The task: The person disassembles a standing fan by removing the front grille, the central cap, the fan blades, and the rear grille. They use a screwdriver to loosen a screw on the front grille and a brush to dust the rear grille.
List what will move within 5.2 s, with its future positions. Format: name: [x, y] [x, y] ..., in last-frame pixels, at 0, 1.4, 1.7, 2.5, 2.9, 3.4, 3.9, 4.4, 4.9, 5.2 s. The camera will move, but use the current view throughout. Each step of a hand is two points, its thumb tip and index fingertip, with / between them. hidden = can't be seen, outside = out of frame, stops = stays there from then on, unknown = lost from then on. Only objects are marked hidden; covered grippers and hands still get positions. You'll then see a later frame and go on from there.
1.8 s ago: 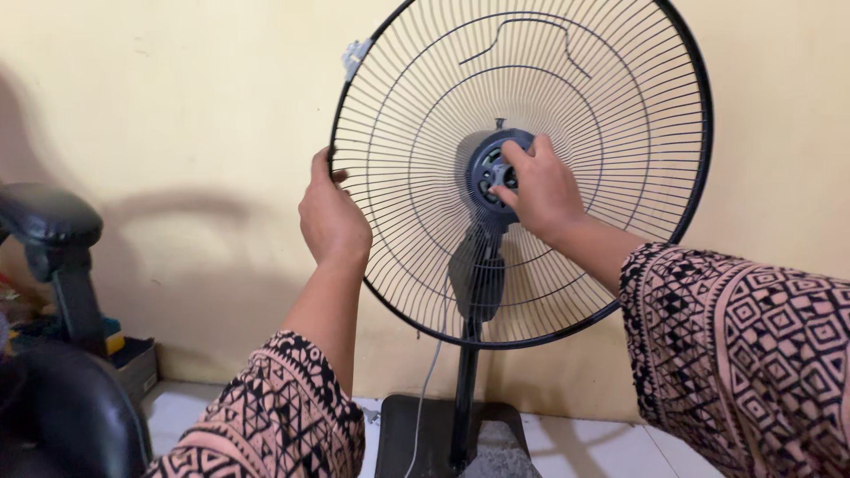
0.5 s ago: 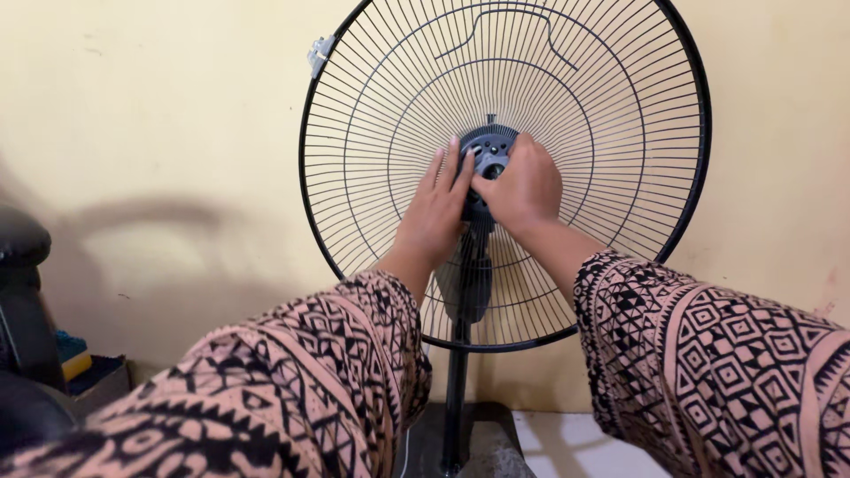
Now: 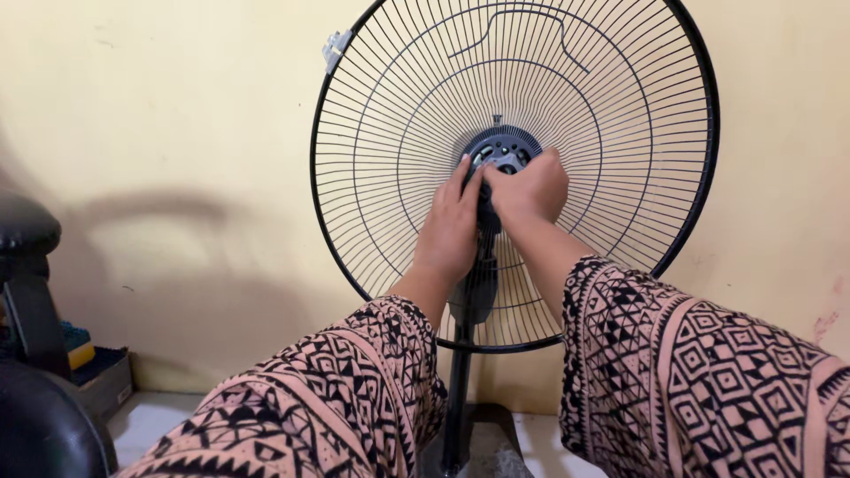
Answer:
left hand: [465, 218]/[479, 161] [487, 171]/[504, 142] [492, 160]/[505, 146] [484, 183]/[505, 140] [489, 185]/[508, 153] [480, 172]/[477, 162] [461, 163]/[459, 180] [458, 163]/[460, 181] [465, 162]/[474, 182] [462, 159]/[471, 180]
right hand: [488, 165]/[532, 164] [489, 171]/[529, 166] [494, 160]/[530, 165] [491, 179]/[530, 157] [496, 186]/[515, 157] [492, 187]/[516, 149] [481, 173]/[518, 157] [483, 178]/[521, 145] [489, 185]/[504, 154] [489, 186]/[505, 152]

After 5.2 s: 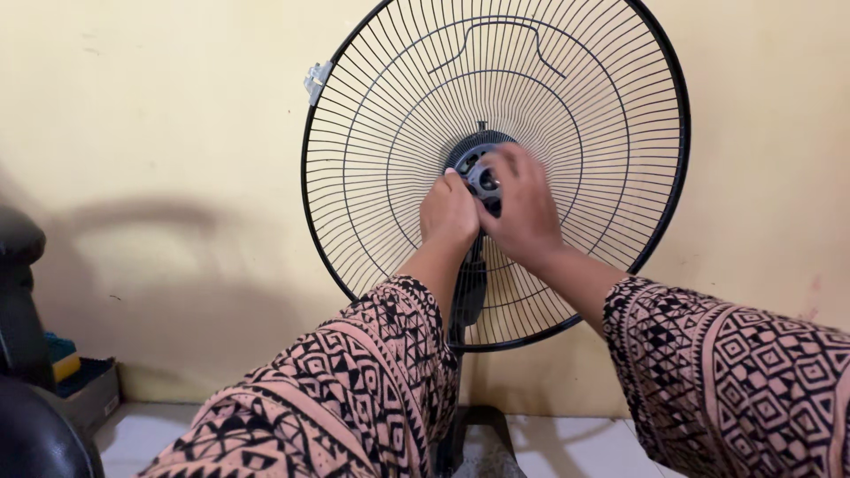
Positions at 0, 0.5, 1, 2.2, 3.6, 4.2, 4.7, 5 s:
left hand: [450, 168]/[460, 189] [449, 165]/[457, 187] [451, 165]/[457, 186] [455, 144]/[464, 172] [469, 156]/[465, 169] [461, 150]/[447, 160] [475, 161]/[485, 185] [477, 163]/[484, 191]
right hand: [477, 195]/[492, 162] [477, 193]/[494, 162] [477, 166]/[519, 174] [472, 164]/[510, 182] [507, 183]/[518, 158] [520, 196]/[498, 164] [507, 180]/[498, 188] [506, 182]/[495, 185]

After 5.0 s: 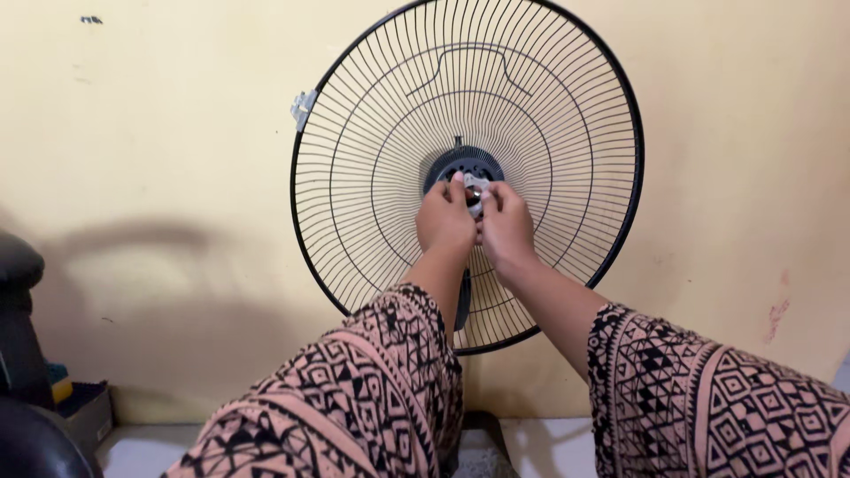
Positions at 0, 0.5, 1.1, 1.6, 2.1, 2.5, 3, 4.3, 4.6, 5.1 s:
white plastic lock nut ring: [474, 194] [458, 207] [305, 265] [7, 378] outside outside outside outside outside hidden
left hand: [457, 173]/[466, 201] [442, 186]/[450, 208] [294, 242]/[312, 240] [29, 333]/[72, 317] outside outside/[35, 452] outside/[54, 459] [220, 355]/[232, 331] [312, 310]/[321, 292] [440, 244]/[443, 235]
right hand: [486, 191]/[476, 194] [474, 197]/[463, 198] [340, 245]/[334, 231] [121, 316]/[108, 304] [55, 438]/[53, 426] [98, 459]/[91, 438] outside/[86, 454] [251, 351]/[236, 347] [334, 309]/[320, 306] [459, 245]/[446, 243]

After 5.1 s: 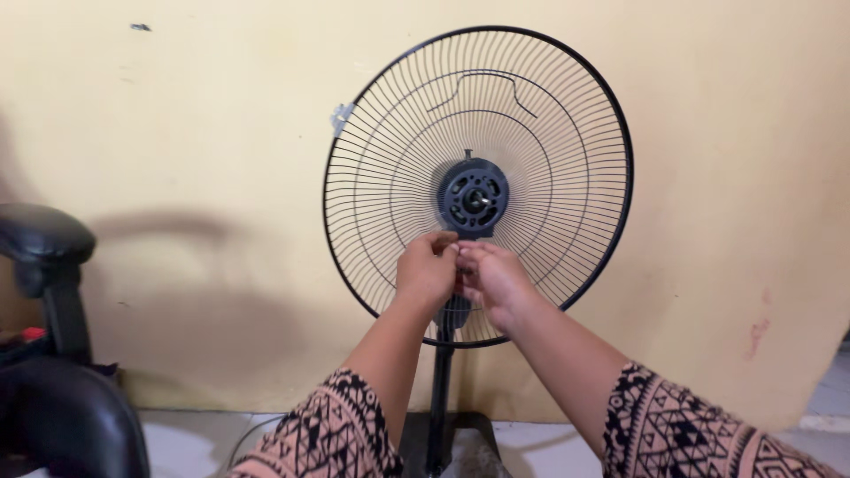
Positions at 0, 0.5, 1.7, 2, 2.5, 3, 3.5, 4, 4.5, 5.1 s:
left hand: [452, 245]/[454, 237] [467, 223]/[476, 226] [460, 200]/[489, 216] [456, 219]/[482, 227] [459, 236]/[473, 243] [456, 275]/[474, 282] [463, 199]/[459, 206] [374, 159]/[328, 135] [344, 159]/[314, 153] [374, 175]/[326, 184]
right hand: [468, 248]/[456, 246] [494, 218]/[502, 206] [472, 214]/[506, 194] [474, 228]/[500, 196] [461, 208]/[501, 206] [477, 200]/[511, 196] [471, 201]/[497, 197] [470, 201]/[498, 194] [584, 181]/[659, 184] [566, 209]/[631, 214]

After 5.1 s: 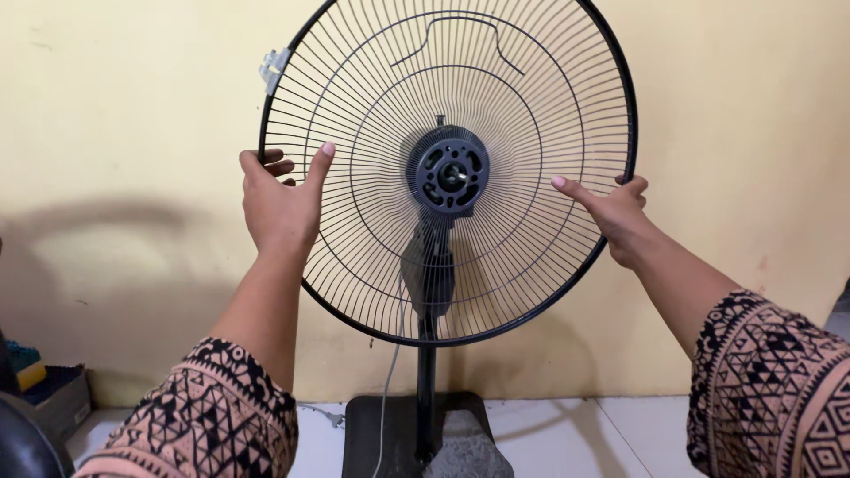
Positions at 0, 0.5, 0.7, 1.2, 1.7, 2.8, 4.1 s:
black wire rear fan grille: [450, 175] [456, 179] [458, 180] [448, 186] [371, 216] outside outside
left hand: [332, 148]/[279, 161] [322, 151]/[278, 169] [318, 154]/[275, 172] [268, 149]/[246, 174] [87, 171]/[126, 188] outside unknown
right hand: [556, 182]/[627, 185] [579, 170]/[639, 182] [588, 163]/[646, 178] [611, 164]/[641, 174] [591, 169]/[579, 164] [340, 205]/[312, 214] [81, 248]/[72, 236]

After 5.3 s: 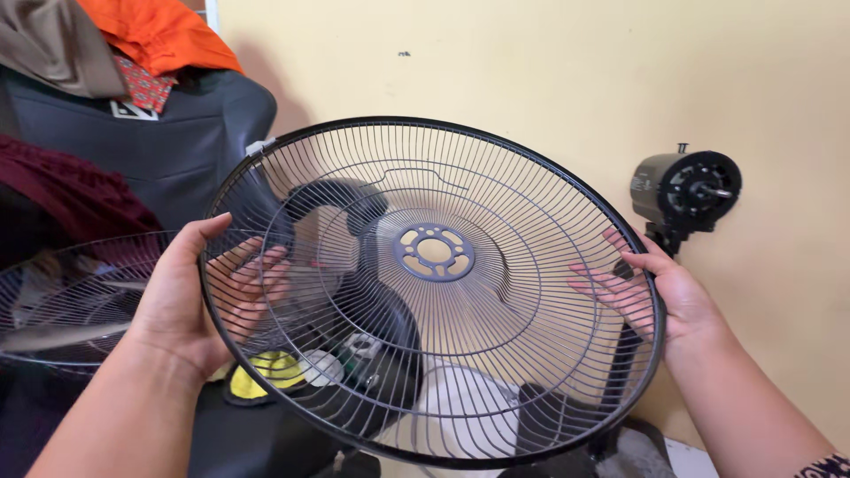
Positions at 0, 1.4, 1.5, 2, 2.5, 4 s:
black wire rear fan grille: [433, 252] [564, 330] [573, 337] [643, 314] [651, 296] [477, 284]
left hand: [225, 216]/[261, 238] [391, 329]/[400, 319] [400, 325]/[410, 319] [455, 294]/[469, 295] [463, 287]/[485, 292] [320, 310]/[340, 295]
right hand: [627, 253]/[609, 227] [810, 379]/[794, 363] [830, 390]/[811, 374] outside outside [300, 331]/[291, 330]

